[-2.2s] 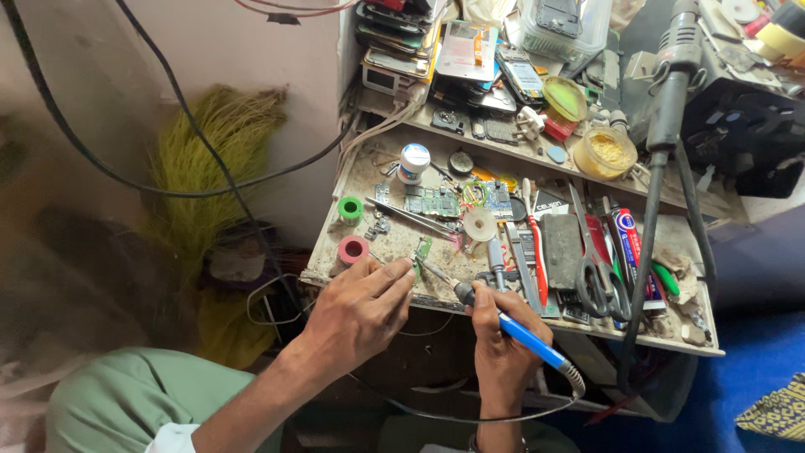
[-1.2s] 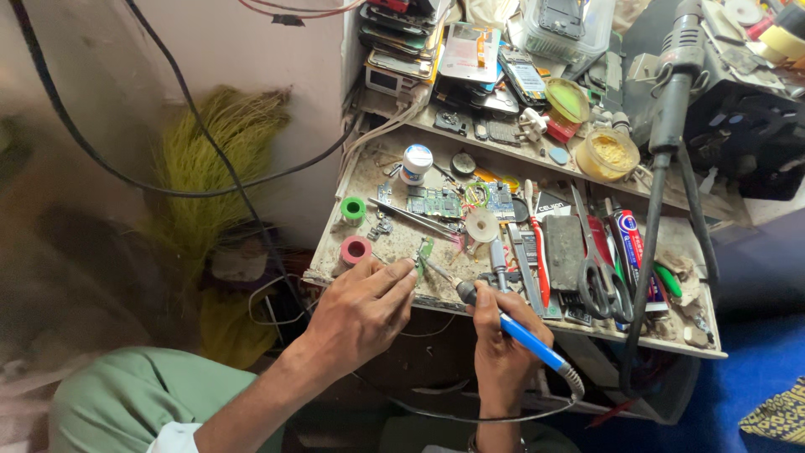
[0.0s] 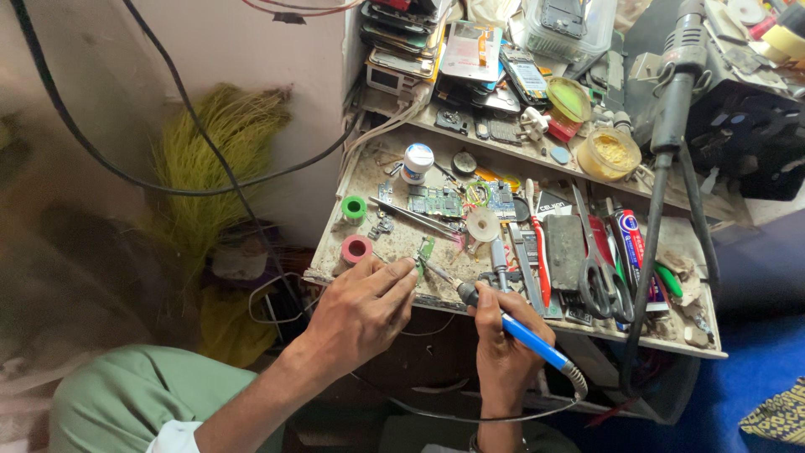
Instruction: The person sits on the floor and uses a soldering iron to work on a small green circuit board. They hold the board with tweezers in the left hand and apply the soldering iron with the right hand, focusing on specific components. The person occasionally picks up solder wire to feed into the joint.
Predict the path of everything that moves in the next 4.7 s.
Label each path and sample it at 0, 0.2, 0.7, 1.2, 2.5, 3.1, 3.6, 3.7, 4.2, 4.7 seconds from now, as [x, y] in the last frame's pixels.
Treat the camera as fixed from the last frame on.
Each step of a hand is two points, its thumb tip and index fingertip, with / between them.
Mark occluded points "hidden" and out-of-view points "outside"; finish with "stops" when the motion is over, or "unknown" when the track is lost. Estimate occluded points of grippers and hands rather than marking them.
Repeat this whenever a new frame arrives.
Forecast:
blue-handled soldering iron: [509, 325] [511, 324] [509, 323] [510, 323] [511, 322] [513, 316] [515, 292] [515, 290] [523, 295] [542, 299]
left hand: [408, 297]/[412, 273] [409, 297]/[413, 272] [410, 296]/[414, 271] [409, 297]/[412, 272] [410, 296]/[412, 270] [412, 295]/[417, 269] [424, 276]/[424, 257] [421, 278]/[420, 259] [419, 273]/[420, 254] [392, 327]/[400, 307]
right hand: [487, 290]/[482, 287] [489, 291]/[483, 286] [487, 289]/[482, 286] [488, 291]/[483, 287] [489, 290]/[482, 285] [491, 287]/[486, 284] [493, 264]/[489, 261] [495, 264]/[492, 261] [508, 266]/[502, 252] [519, 264]/[521, 252]

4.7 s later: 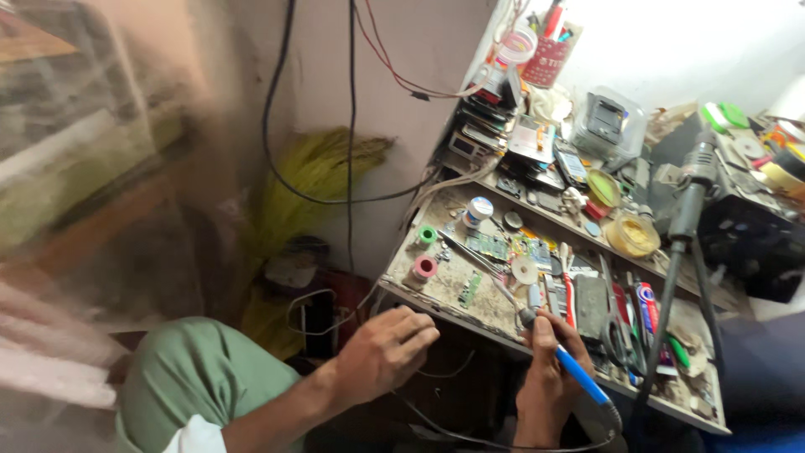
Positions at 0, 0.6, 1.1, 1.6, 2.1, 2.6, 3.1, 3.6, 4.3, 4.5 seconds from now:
blue-handled soldering iron: [561, 355] [542, 380] [543, 382] [539, 377] [539, 375] [538, 369] stops
left hand: [426, 350]/[438, 333] [455, 341]/[465, 313] [451, 351]/[459, 310] [450, 352]/[458, 313] [450, 350]/[460, 311] [449, 348]/[458, 311] [450, 350]/[459, 311] [450, 348]/[460, 310] [460, 348]/[466, 310] [432, 248]/[435, 243]
right hand: [544, 319]/[546, 310] [524, 346]/[524, 338] [527, 346]/[525, 348] [522, 341]/[519, 341] [520, 338]/[517, 338] [520, 334]/[519, 333] [525, 334]/[521, 334] stops

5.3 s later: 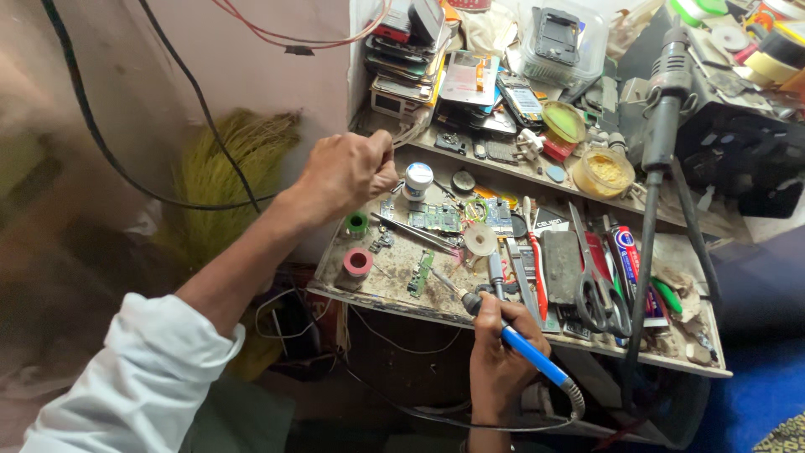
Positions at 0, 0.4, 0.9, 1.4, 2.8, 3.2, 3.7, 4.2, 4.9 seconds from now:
left hand: [375, 168]/[381, 169] [424, 218]/[429, 214] [405, 193]/[407, 197] [371, 169]/[371, 175] [401, 246]/[397, 241] [407, 228]/[398, 231] [411, 212]/[401, 214] [406, 310]/[405, 296] [421, 324]/[416, 287]
right hand: [490, 299]/[487, 301] [507, 296]/[500, 293] [502, 292]/[498, 292] [499, 292]/[495, 296] [504, 294]/[500, 293] [502, 294]/[498, 298] [501, 294]/[496, 299] [500, 298]/[496, 299] [502, 306]/[495, 305]

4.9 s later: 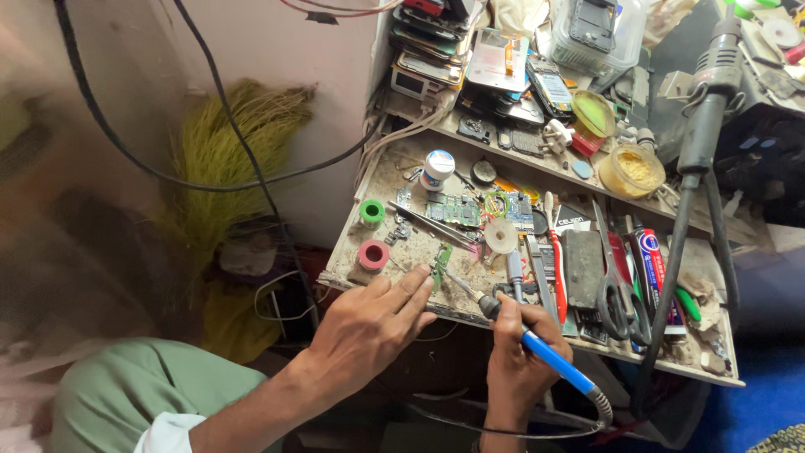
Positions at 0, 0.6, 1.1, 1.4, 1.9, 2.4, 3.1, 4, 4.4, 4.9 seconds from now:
left hand: [430, 317]/[426, 279] [418, 321]/[416, 281] [421, 321]/[420, 282] [423, 321]/[420, 281] [422, 322]/[421, 281] [424, 321]/[423, 278] [427, 318]/[428, 274] [426, 318]/[428, 276] [422, 316]/[428, 275] [406, 309]/[425, 277]
right hand: [512, 302]/[505, 300] [492, 304]/[491, 313] [494, 302]/[492, 311] [498, 304]/[495, 306] [499, 304]/[494, 308] [503, 300]/[500, 302] [510, 294]/[505, 294] stops

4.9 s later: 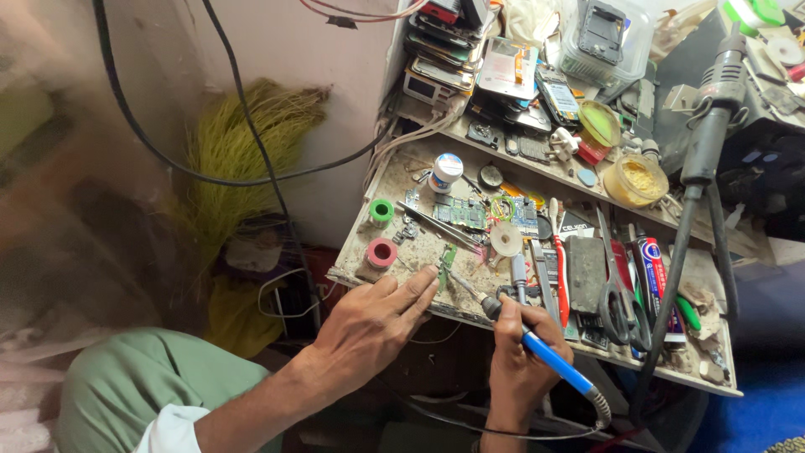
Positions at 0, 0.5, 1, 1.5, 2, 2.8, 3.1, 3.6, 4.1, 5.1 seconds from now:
blue-handled soldering iron: [530, 340] [533, 342] [531, 343] [538, 334] [533, 316] [539, 356] [619, 437] outside outside outside
metal tweezers: [440, 224] [440, 224] [440, 224] [440, 224] [440, 224] [440, 224] [440, 224] [440, 224] [440, 224] [458, 233]
left hand: [409, 309]/[429, 278] [411, 310]/[428, 276] [414, 315]/[427, 277] [414, 311]/[412, 296] [381, 248]/[381, 215] [382, 267]/[383, 229] [406, 294]/[415, 273] [518, 319]/[506, 300] [413, 234]/[423, 229] [427, 214]/[434, 208]
right hand: [510, 302]/[507, 299] [516, 305]/[512, 301] [516, 305]/[509, 306] [526, 296]/[516, 298] [513, 284]/[515, 278] [521, 315]/[520, 316] [611, 399]/[618, 385] [578, 430]/[590, 414] [567, 426]/[577, 410] [568, 429]/[578, 415]

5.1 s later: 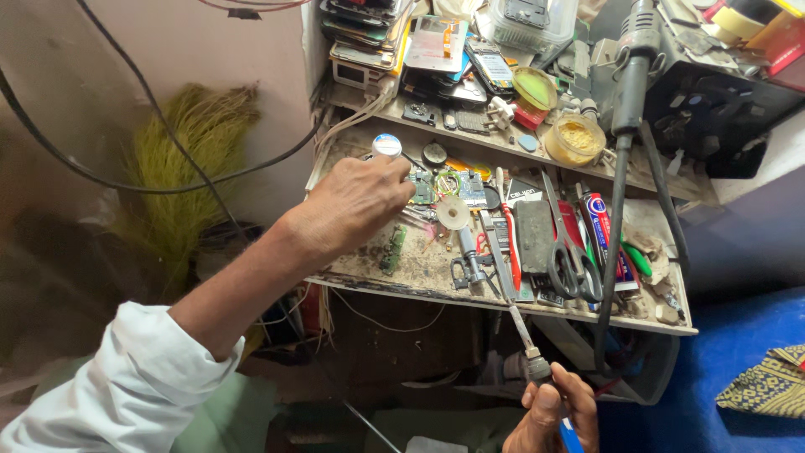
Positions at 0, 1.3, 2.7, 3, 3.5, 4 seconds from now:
blue-handled soldering iron: [561, 419] [542, 398] [531, 413] stops
metal tweezers: [409, 214] hidden [410, 200] [413, 191] stops
left hand: [385, 201]/[391, 194] [428, 250]/[423, 229] [435, 221]/[423, 218] [436, 209]/[425, 209] [434, 213]/[424, 215] [436, 210]/[421, 216]
right hand: [546, 391]/[555, 377] [527, 406]/[549, 365] [505, 394]/[529, 378] [516, 398]/[538, 381] stops

